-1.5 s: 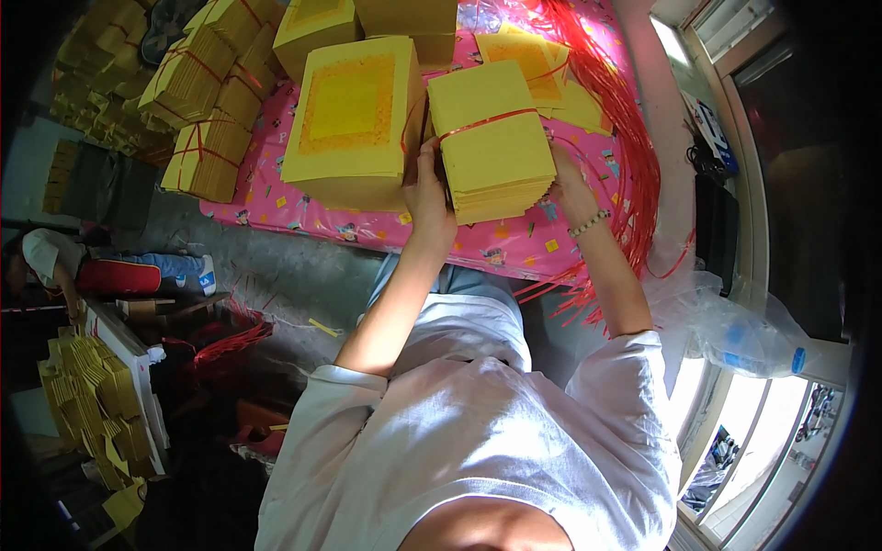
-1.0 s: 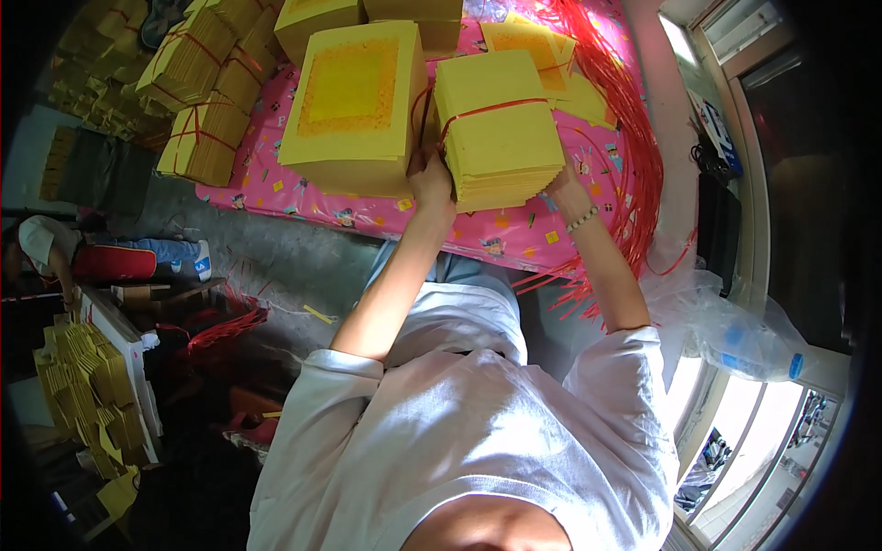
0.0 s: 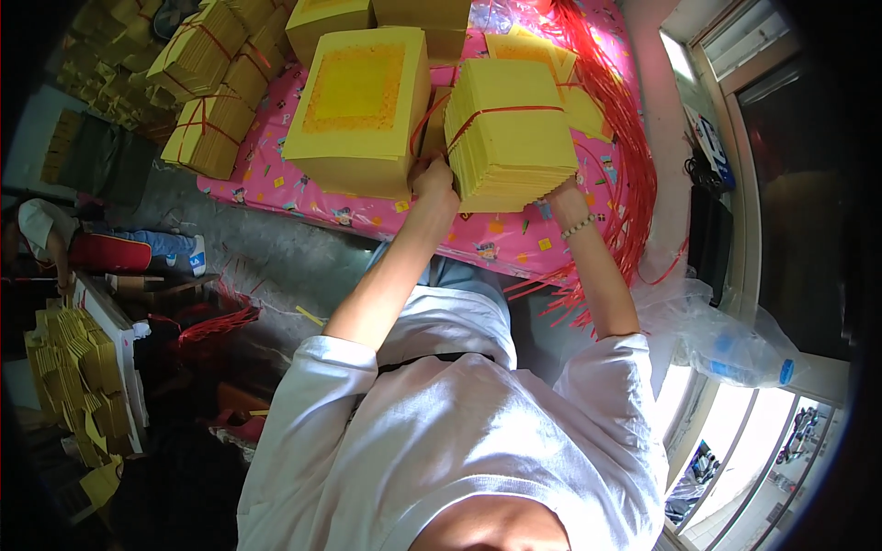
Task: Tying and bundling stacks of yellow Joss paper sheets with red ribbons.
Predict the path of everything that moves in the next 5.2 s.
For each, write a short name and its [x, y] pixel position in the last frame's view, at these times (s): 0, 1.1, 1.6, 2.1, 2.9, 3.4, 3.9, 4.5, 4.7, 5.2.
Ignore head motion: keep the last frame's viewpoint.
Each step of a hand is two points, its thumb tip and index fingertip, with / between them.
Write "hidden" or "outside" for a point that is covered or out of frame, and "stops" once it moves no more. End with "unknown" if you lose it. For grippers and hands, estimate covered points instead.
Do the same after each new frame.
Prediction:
stack of folded yellow joss paper: [510, 135] [536, 124] [493, 132] [506, 169] [506, 169] [506, 169] [491, 166] [500, 169] stops
red ribbon: [499, 109] [477, 87] [498, 163] [508, 109] [500, 118] [504, 131] [510, 138] [510, 133] [510, 132] [510, 148]
left hand: [436, 149]/[439, 142] [485, 51]/[503, 55] [485, 145]/[503, 137] [483, 144]/[495, 148] [494, 140]/[499, 133] [502, 136]/[505, 128] [505, 143]/[509, 133] [503, 139]/[505, 135] [505, 136]/[508, 133] [494, 170]/[500, 165]
right hand: [541, 134]/[525, 127] [582, 89]/[569, 79] [533, 105]/[520, 99] [526, 79]/[519, 87] [507, 146]/[506, 133] [492, 214]/[527, 132] [498, 221]/[527, 138] [500, 187]/[530, 117] [521, 134]/[517, 118] [527, 117]/[526, 120]

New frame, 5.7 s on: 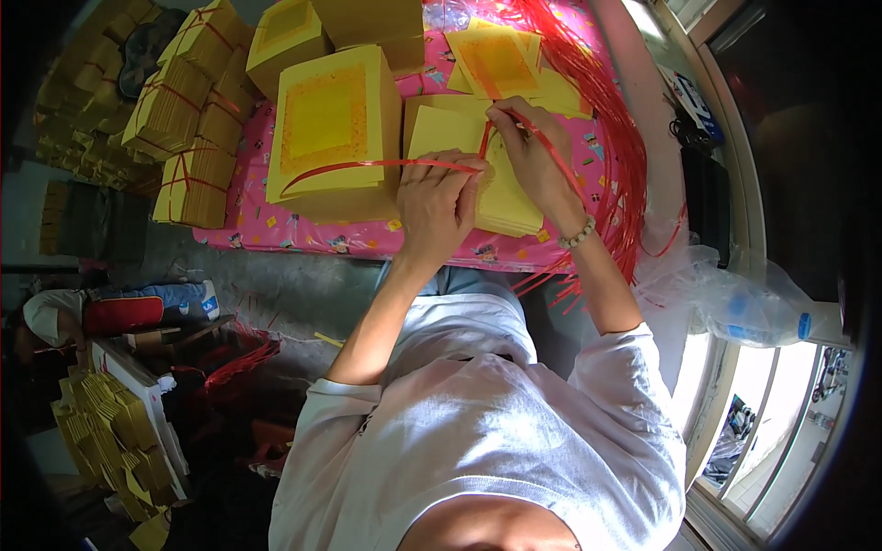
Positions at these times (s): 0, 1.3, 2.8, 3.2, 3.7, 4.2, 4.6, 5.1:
left hand: [475, 174]/[479, 168] [471, 182]/[479, 176] [467, 182]/[473, 172] [466, 186]/[471, 175] [461, 181]/[465, 181] [453, 173]/[460, 172] [450, 172]/[456, 173] [438, 161]/[444, 157]
right hand: [496, 117]/[502, 113] [499, 113]/[500, 113] [497, 112]/[501, 113] [493, 113]/[495, 111] [498, 111]/[497, 112] [517, 103]/[517, 103] [562, 178]/[549, 180] [534, 184]/[523, 188]

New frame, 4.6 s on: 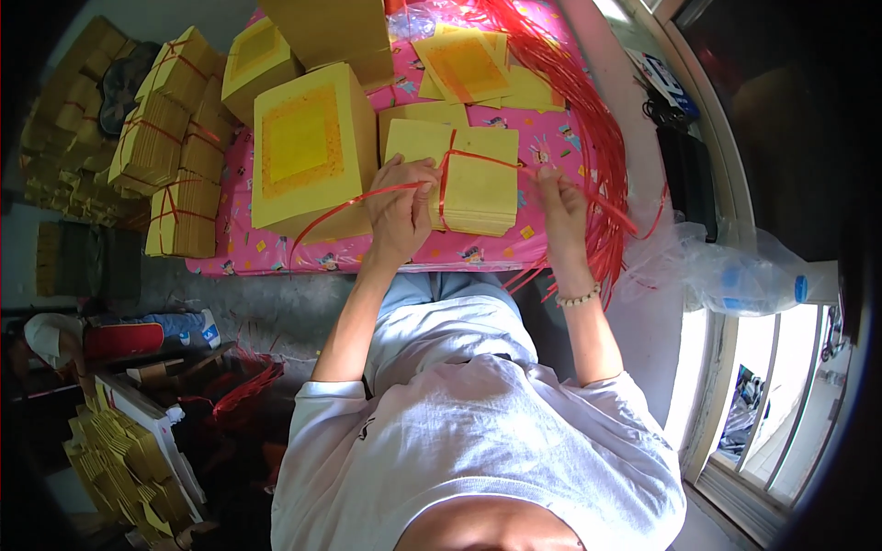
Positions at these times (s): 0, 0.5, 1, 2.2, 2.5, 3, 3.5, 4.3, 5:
stack of folded yellow joss paper: [455, 175] [455, 175] [470, 173] [495, 165] [500, 142] [490, 141] [489, 145] [504, 179] [488, 180]
red ribbon: [449, 152] [449, 155] [463, 164] [490, 163] [497, 178] [493, 141] [493, 138] [520, 177] [489, 156]
left hand: [427, 179]/[433, 180] [414, 170]/[420, 166] [414, 167]/[418, 162] [412, 135]/[427, 131] [403, 143]/[417, 137] [393, 150]/[407, 149] [389, 147]/[400, 149] [400, 164]/[412, 159] [435, 154]/[441, 151]
right hand: [540, 172]/[527, 176] [514, 181]/[504, 187] [529, 180]/[519, 181] [563, 163]/[554, 162] [580, 126]/[569, 126] [585, 128]/[570, 128] [589, 125]/[576, 124] [605, 172]/[592, 171] [521, 153]/[513, 155]

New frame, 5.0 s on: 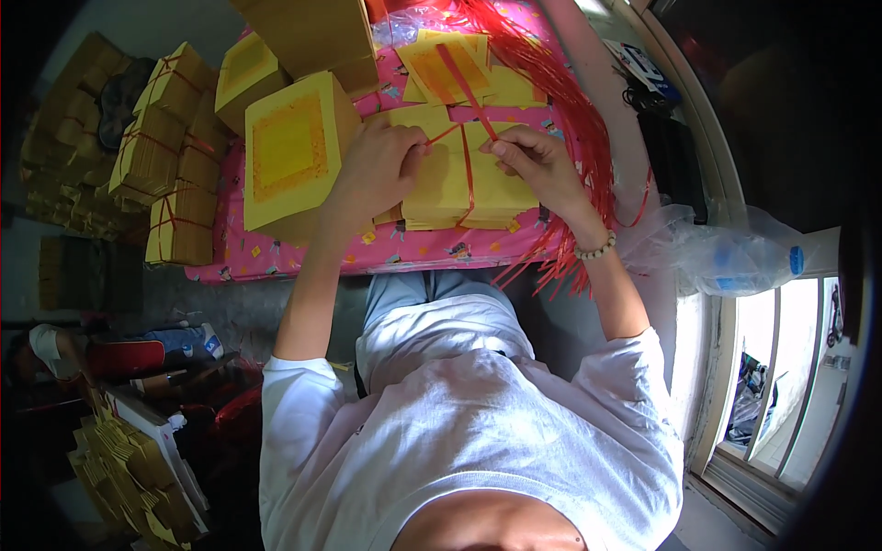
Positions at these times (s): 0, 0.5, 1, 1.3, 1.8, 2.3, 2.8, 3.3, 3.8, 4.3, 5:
stack of folded yellow joss paper: [466, 176] [466, 176] [466, 176] [466, 176] [466, 176] [466, 176] [466, 176] [469, 174] [464, 174] [458, 173] [445, 172]
red ribbon: [466, 152] [481, 130] [495, 133] [497, 136] [493, 128] [467, 141] stops
left hand: [414, 152]/[420, 149] [499, 154]/[498, 154] [509, 133]/[514, 143] [505, 127]/[511, 148] [498, 122]/[503, 116] [461, 139]/[455, 138] [459, 142]/[456, 134] [449, 140]/[440, 135] [440, 139]/[432, 134] [436, 141]/[430, 137] [440, 142]/[431, 141]
right hand: [497, 146]/[490, 149] [497, 137]/[494, 123] [511, 132]/[502, 120] [517, 138]/[516, 132] [507, 133]/[497, 125] [502, 114]/[502, 119] [466, 174]/[468, 165] [516, 134]/[520, 117] [511, 135]/[521, 114] [498, 141]/[517, 115] [475, 124]/[468, 123]

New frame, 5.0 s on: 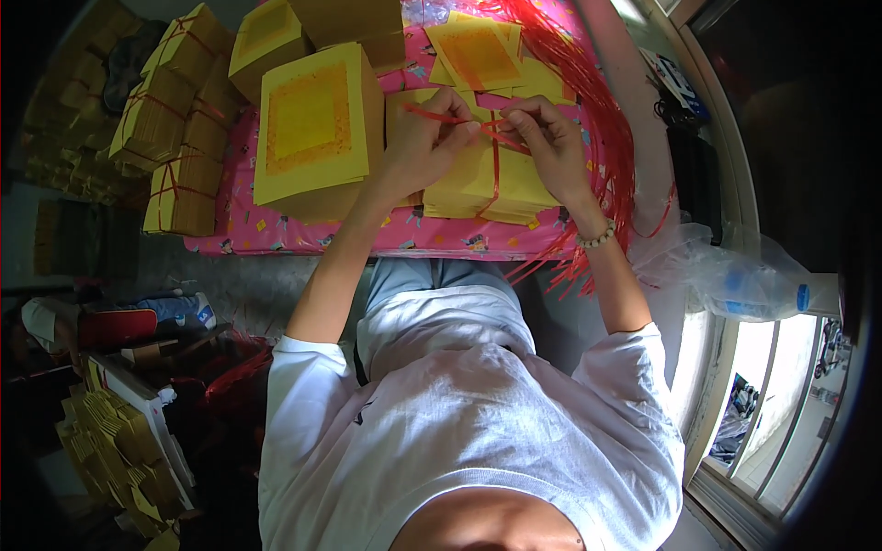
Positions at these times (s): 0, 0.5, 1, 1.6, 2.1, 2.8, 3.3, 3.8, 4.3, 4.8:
right hand: [513, 116]/[505, 114] [493, 146]/[487, 142] [494, 133]/[492, 129] [519, 147]/[526, 143] [524, 146]/[532, 144] [516, 141]/[526, 133] [489, 128]/[497, 117] [501, 163]/[503, 155] [498, 134]/[490, 123] [490, 131]/[483, 122]

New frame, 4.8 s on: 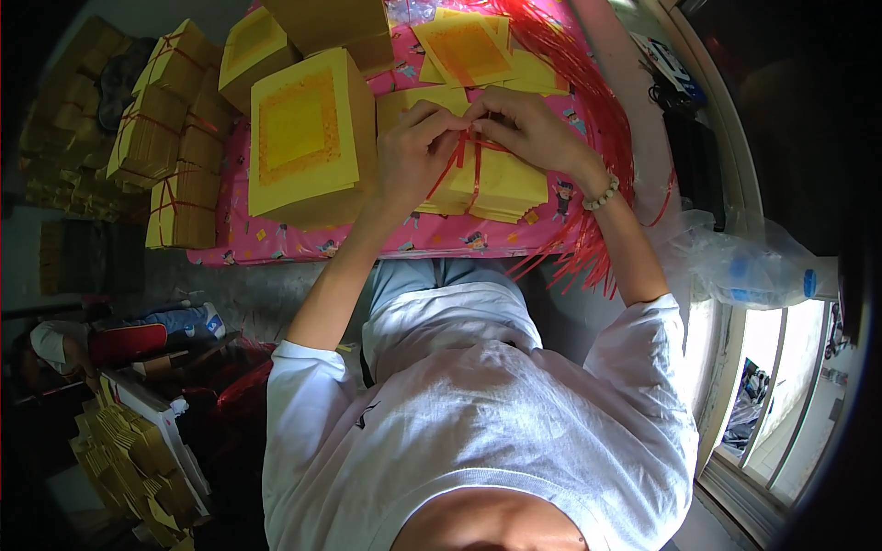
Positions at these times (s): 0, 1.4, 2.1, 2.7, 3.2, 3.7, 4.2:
stack of folded yellow joss paper: [477, 164] [478, 154] [475, 168] [463, 147] [448, 137] stops
red ribbon: [474, 139] [480, 124] [482, 165] [466, 150] [456, 145] stops
left hand: [457, 131]/[460, 124] [391, 152]/[413, 128] [410, 147]/[421, 148] [421, 135]/[393, 113] [413, 123]/[387, 114] [420, 122]/[386, 109] [424, 119]/[381, 100]
right hand: [479, 127]/[471, 119] [526, 183]/[556, 131] [526, 139]/[530, 139] [506, 143]/[522, 97] [478, 117]/[494, 79] [487, 90]/[487, 77] [494, 81]/[473, 79]

